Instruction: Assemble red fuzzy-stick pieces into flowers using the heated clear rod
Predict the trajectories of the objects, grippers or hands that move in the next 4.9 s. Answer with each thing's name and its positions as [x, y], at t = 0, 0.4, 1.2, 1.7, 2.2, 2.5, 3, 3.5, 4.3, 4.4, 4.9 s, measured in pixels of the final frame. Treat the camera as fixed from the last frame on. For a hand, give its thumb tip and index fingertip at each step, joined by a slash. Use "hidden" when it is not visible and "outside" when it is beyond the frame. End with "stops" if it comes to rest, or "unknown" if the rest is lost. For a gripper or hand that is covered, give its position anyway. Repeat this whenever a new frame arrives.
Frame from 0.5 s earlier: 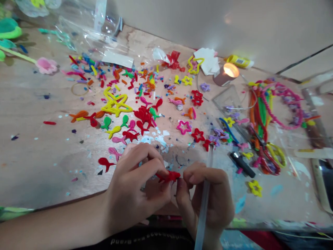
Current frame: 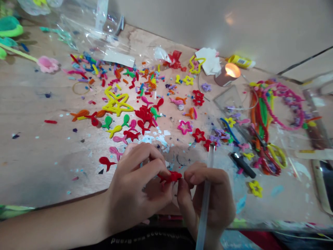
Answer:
left hand: [167, 172]/[167, 181] [167, 173]/[169, 181] [167, 173]/[170, 181] [167, 173]/[170, 181] [167, 174]/[171, 183] [167, 174]/[170, 182] [168, 172]/[169, 181] [170, 176]/[170, 185] [169, 175]/[169, 185] [169, 177]/[169, 187] [171, 179]/[171, 188]

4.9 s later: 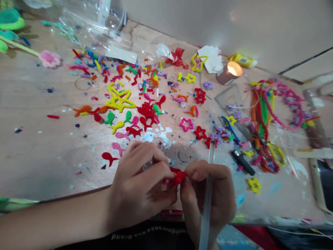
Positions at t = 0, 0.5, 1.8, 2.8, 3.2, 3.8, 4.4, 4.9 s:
clear glue rod: [208, 197] [207, 197] [209, 199] [207, 199] [217, 197] [209, 195] [213, 194] [214, 192]
red fuzzy-stick flower assembly: [178, 176] [178, 177] [176, 175] [177, 176] [173, 170] stops
left hand: [174, 173]/[174, 182] [178, 174]/[174, 183] [169, 170]/[172, 179] [172, 170]/[172, 180] [169, 168]/[169, 177] stops
right hand: [185, 176]/[196, 183] [183, 176]/[194, 183] [188, 173]/[197, 182] [188, 175]/[195, 184] [189, 172]/[198, 175] [184, 174]/[189, 175] [185, 171]/[192, 170] [187, 170]/[192, 175]

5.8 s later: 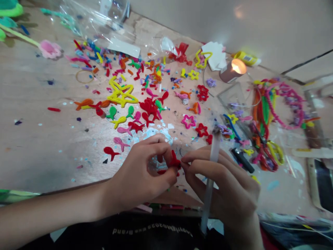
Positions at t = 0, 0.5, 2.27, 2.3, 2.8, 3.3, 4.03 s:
clear glue rod: [210, 182] [212, 179] [244, 178] [253, 178] [247, 184] [248, 182] hidden
right hand: [191, 167]/[184, 175] [190, 170]/[184, 176] [204, 176]/[195, 180] [206, 176]/[197, 179] [207, 180]/[198, 187] [204, 175]/[197, 180] unknown

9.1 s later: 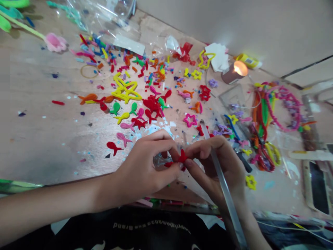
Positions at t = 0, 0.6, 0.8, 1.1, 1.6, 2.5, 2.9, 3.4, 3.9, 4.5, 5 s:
clear glue rod: [223, 182] [225, 182] [218, 184] [229, 184] [235, 193] [229, 190] [237, 195] [262, 199] [241, 187] [314, 194] [308, 184]
red fuzzy-stick flower assembly: [182, 158] [183, 157] [179, 157] [181, 153] [183, 157] [185, 161] [190, 161] [199, 149] [201, 157] [228, 169] [233, 158]
left hand: [177, 163]/[176, 169] [178, 160]/[175, 167] [176, 160]/[172, 165] [179, 155]/[173, 163] [179, 158]/[174, 163] [181, 163]/[180, 169] [188, 160]/[186, 165] [187, 155]/[186, 145] [220, 136]/[197, 148] [264, 138]/[221, 146] [228, 121]/[200, 128]
right hand: [185, 160]/[203, 159] [185, 158]/[201, 157] [182, 157]/[199, 159] [191, 153]/[197, 154] [189, 156]/[188, 168] [183, 164]/[192, 178] [193, 159]/[198, 176] [211, 148]/[209, 163] [212, 151]/[208, 159] [265, 137]/[226, 132] [246, 133]/[224, 139]

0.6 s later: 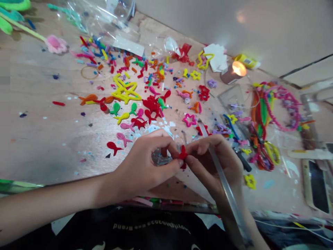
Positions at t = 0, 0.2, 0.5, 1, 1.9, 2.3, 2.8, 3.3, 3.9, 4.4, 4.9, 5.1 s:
clear glue rod: [224, 181] [217, 183] [228, 182] [234, 191] [227, 188] [235, 193] [260, 197] [240, 185] [309, 191] [304, 181] [296, 186] [291, 193]
red fuzzy-stick flower assembly: [182, 156] [179, 157] [181, 154] [185, 157] [186, 162] [193, 164] [209, 156] hidden hidden hidden [258, 184] [266, 189]
left hand: [177, 160]/[175, 166] [176, 159]/[172, 164] [178, 155]/[172, 162] [178, 157]/[174, 162] [181, 162]/[180, 168] [187, 160]/[185, 164] [186, 155]/[185, 145] [217, 135]/[196, 147] [259, 136]/[218, 144] [225, 120]/[198, 128] [170, 116]/[144, 126] [156, 120]/[151, 119]
right hand: [185, 157]/[200, 156] [182, 157]/[199, 158] [190, 153]/[196, 153] [188, 155]/[188, 167] [183, 163]/[192, 177] [192, 158]/[197, 175] [209, 147]/[208, 162] [211, 150]/[208, 158] [260, 136]/[224, 131] [243, 132]/[222, 138] [242, 141]/[222, 148] [231, 150]/[214, 155]

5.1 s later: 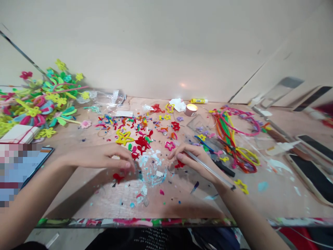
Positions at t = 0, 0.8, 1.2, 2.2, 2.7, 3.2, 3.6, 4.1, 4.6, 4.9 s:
clear glue rod: [209, 169] [201, 169] [199, 166] [199, 162] [199, 163] [197, 164] [195, 170] [186, 167] [182, 166] [188, 163]
red fuzzy-stick flower assembly: [180, 164] [167, 163] [165, 162] [169, 159] stops
red fuzzy-stick petal piece: hidden hidden hidden hidden hidden [141, 147] [155, 155] [160, 146] [167, 146] [168, 141]
left hand: [135, 148]/[136, 149] [143, 142]/[138, 139] [141, 142]/[141, 142] [134, 143]/[141, 138] [132, 138]/[141, 131] [146, 151]/[145, 146] [163, 158]/[160, 154] [162, 147]/[158, 143] [167, 148]/[167, 144] [166, 141]/[166, 139]
right hand: [175, 154]/[173, 161] [168, 155]/[167, 161] [168, 150]/[167, 156] [170, 147]/[168, 152] [171, 146]/[169, 153] [170, 146]/[167, 152] [166, 150]/[166, 155] [166, 152]/[163, 154] [168, 151]/[166, 155] [171, 148]/[169, 148]

